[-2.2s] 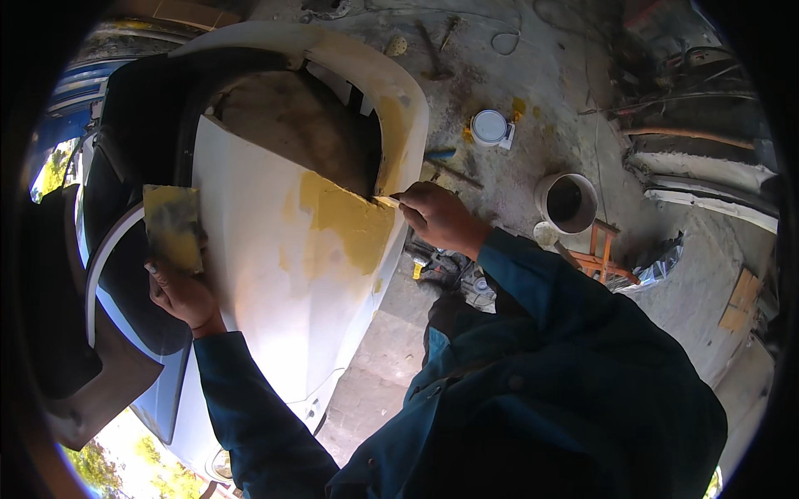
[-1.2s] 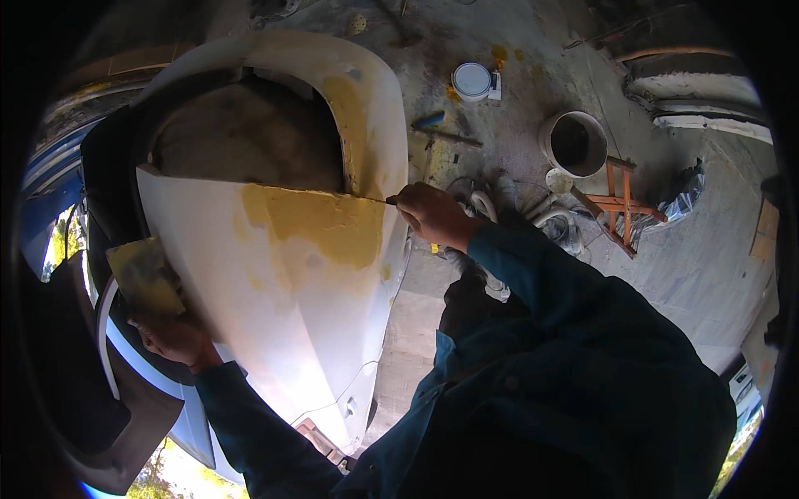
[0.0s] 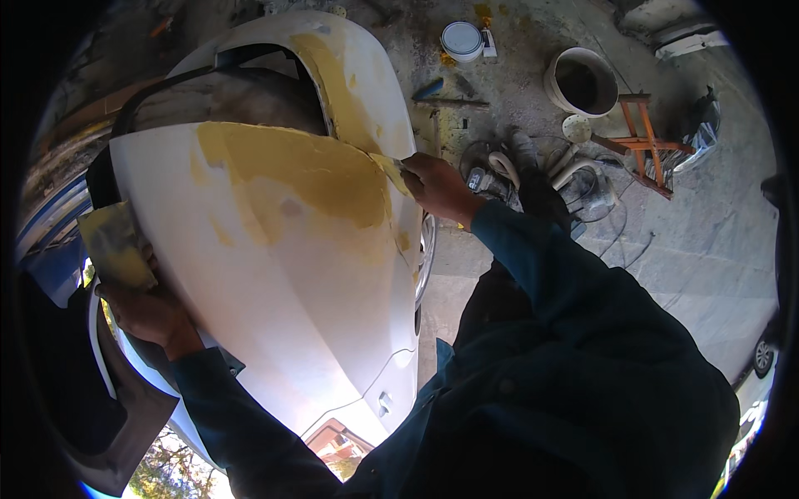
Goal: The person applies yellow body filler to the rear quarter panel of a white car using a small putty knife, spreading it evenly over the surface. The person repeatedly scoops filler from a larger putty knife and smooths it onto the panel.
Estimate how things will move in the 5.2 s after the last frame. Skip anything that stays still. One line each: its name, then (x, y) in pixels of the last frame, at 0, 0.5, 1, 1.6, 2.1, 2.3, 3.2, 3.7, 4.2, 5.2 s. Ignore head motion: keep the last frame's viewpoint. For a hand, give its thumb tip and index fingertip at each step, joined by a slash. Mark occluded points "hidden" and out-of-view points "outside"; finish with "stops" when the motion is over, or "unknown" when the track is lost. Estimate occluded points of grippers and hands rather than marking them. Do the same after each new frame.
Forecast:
wide putty knife smeared with yellow filler: (117, 248) (115, 249) (114, 248) (115, 249) (115, 249) (117, 247) (122, 246) (128, 250) (133, 247) (136, 238)
putty knife coated in yellow filler: (392, 173) (392, 180) (398, 209) (406, 203) (376, 187) (379, 187) (351, 172) (359, 180) (316, 162) (270, 165)
left hand: (101, 283)/(114, 253) (102, 284)/(110, 251) (100, 283)/(109, 253) (101, 283)/(107, 258) (128, 263)/(107, 264) (127, 264)/(108, 268) (143, 260)/(116, 273) (115, 285)/(135, 259) (117, 291)/(143, 252) (124, 281)/(151, 255)
right hand: (405, 175)/(405, 172) (403, 182)/(401, 177) (411, 211)/(405, 206) (415, 208)/(415, 205) (381, 191)/(381, 187) (386, 185)/(386, 180) (361, 187)/(362, 182) (360, 174)/(363, 174) (311, 175)/(319, 165) (275, 173)/(281, 162)

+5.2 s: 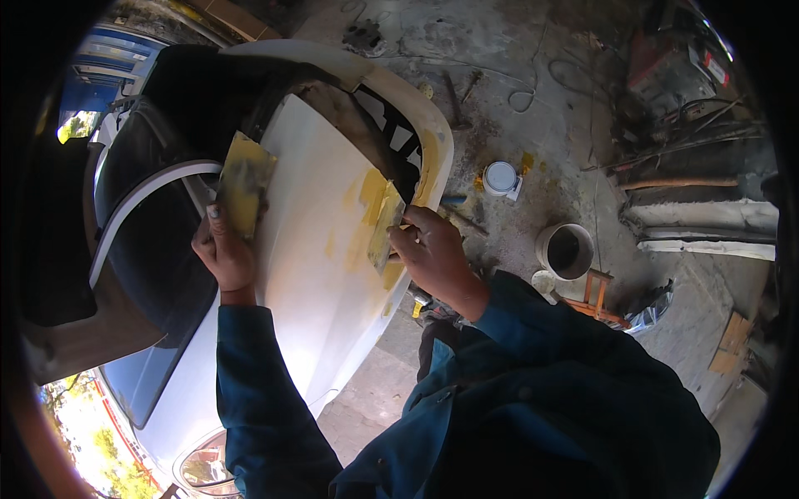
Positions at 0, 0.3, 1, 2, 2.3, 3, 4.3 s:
putty knife coated in yellow filler: (386, 225) (434, 217) (426, 218) (421, 221) (411, 225) (405, 237) (358, 272)
left hand: (211, 209)/(239, 206) (209, 209)/(236, 211) (210, 210)/(235, 199) (207, 206)/(232, 215) (209, 205)/(237, 196) (217, 192)/(248, 180) (218, 189)/(249, 173)
right hand: (390, 234)/(390, 227) (442, 209)/(440, 206) (421, 200)/(425, 207) (436, 223)/(436, 222) (417, 237)/(423, 227) (412, 251)/(414, 239) (367, 297)/(362, 275)

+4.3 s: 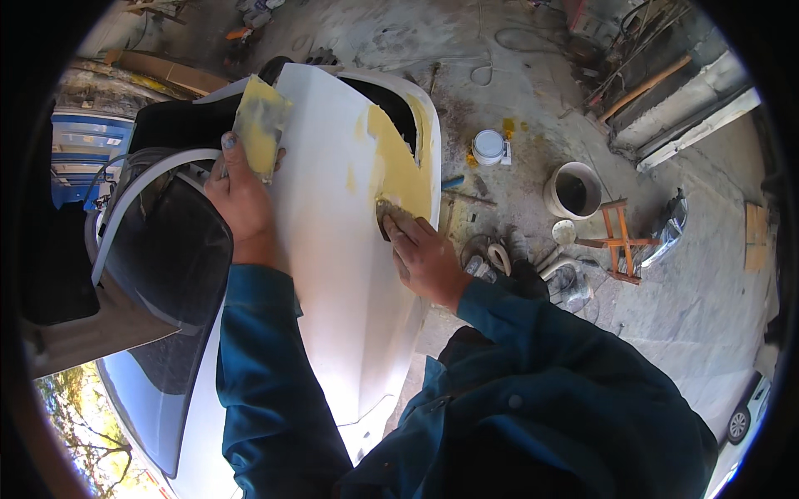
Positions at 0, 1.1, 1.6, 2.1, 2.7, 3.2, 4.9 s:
putty knife coated in yellow filler: (383, 218) (380, 202) (422, 167) (380, 184) (424, 220) (420, 198) (430, 244)
right hand: (400, 246)/(388, 218) (391, 232)/(383, 198) (427, 177)/(425, 160) (392, 203)/(385, 180) (432, 213)/(429, 216) (437, 191)/(426, 184) (431, 245)/(427, 245)

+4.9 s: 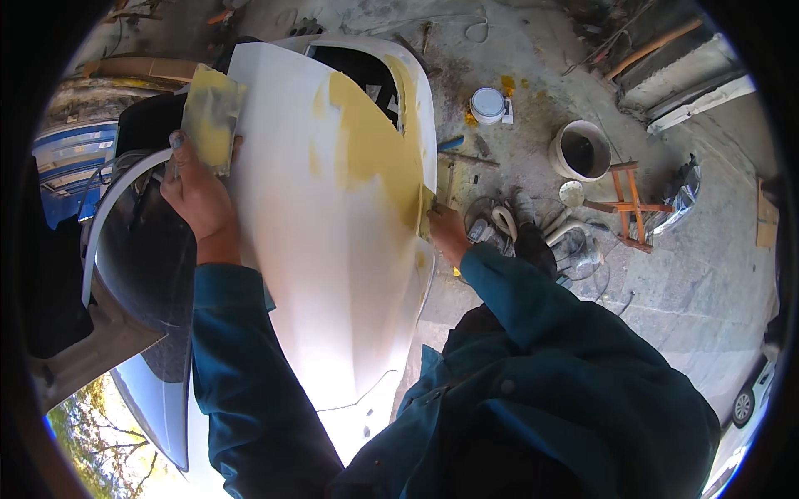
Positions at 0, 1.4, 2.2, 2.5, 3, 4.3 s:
putty knife coated in yellow filler: (427, 212) (416, 263) (432, 242) (419, 235) (423, 236) (423, 194)
left hand: (178, 130)/(210, 125) (175, 137)/(204, 123) (174, 133)/(203, 119) (172, 138)/(205, 127) (172, 137)/(203, 131) (166, 144)/(201, 134)
right hand: (428, 213)/(424, 212) (424, 269)/(420, 269) (437, 250)/(429, 249) (420, 241)/(412, 239) (424, 239)/(418, 237) (426, 196)/(420, 196)

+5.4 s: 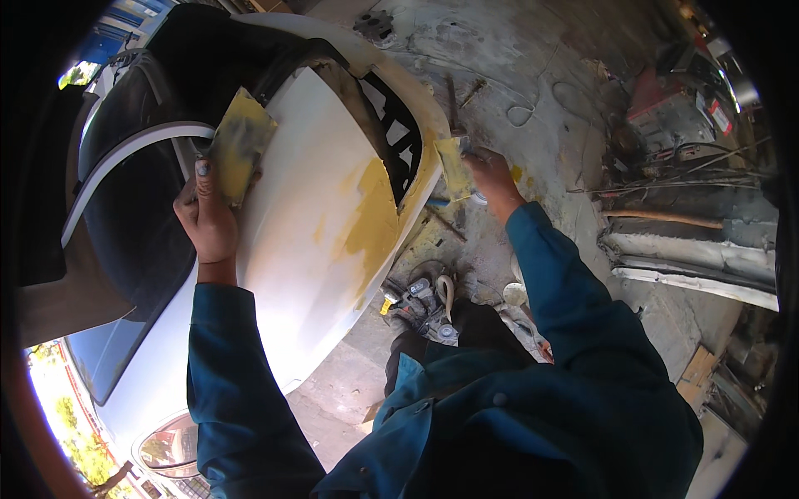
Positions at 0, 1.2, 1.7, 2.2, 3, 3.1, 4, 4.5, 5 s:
wide putty knife smeared with yellow filler: (240, 145) (239, 145) (238, 145) (237, 146) (236, 146) (235, 146) (221, 151) (184, 161) (187, 147)
putty knife coated in yellow filler: (456, 167) (433, 207) (423, 228) (433, 224) (431, 219) (436, 215) (438, 220) (429, 192) (416, 218)
left hand: (203, 162)/(233, 163) (205, 160)/(231, 167) (206, 162)/(230, 165) (201, 165)/(227, 165) (198, 164)/(226, 167) (198, 163)/(226, 166) (181, 168)/(212, 166) (198, 183)/(162, 166) (179, 163)/(164, 142)
right hand: (463, 156)/(460, 157) (443, 200)/(438, 200) (430, 221)/(429, 223) (441, 213)/(438, 215) (437, 207)/(438, 203) (441, 204)/(442, 198) (448, 220)/(447, 219) (439, 210)/(437, 196) (415, 235)/(416, 216)

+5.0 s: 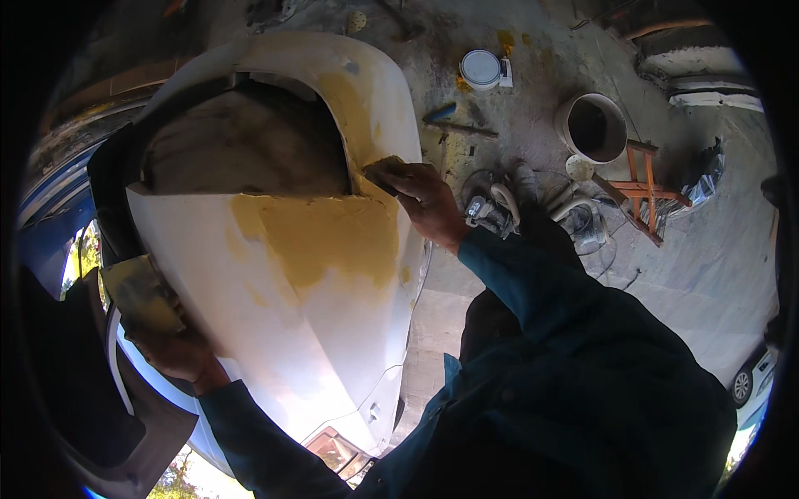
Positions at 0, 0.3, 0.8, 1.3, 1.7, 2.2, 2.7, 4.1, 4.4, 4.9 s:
wide putty knife smeared with yellow filler: (142, 294) (136, 293) (142, 280) (159, 284) (178, 296) (335, 392) (337, 429) (330, 440) (346, 443) (336, 444)
putty knife coated in yellow filler: (385, 173) (390, 193) (402, 208) (392, 181) (369, 205) (333, 414) (310, 438) (317, 459) (334, 399) (388, 424)
left hand: (142, 317)/(130, 303) (133, 321)/(124, 303) (161, 289)/(136, 297) (145, 326)/(168, 291) (168, 336)/(181, 296) (307, 403)/(316, 377) (315, 434)/(328, 419) (318, 450)/(321, 431) (323, 448)/(330, 431) (314, 446)/(324, 435)
right hand: (398, 190)/(382, 173) (404, 209)/(388, 197) (407, 208)/(407, 199) (404, 174)/(405, 182) (404, 199)/(375, 173) (367, 431)/(342, 419) (339, 454)/(337, 444) (346, 473)/(324, 458) (333, 404)/(307, 388) (370, 428)/(363, 404)

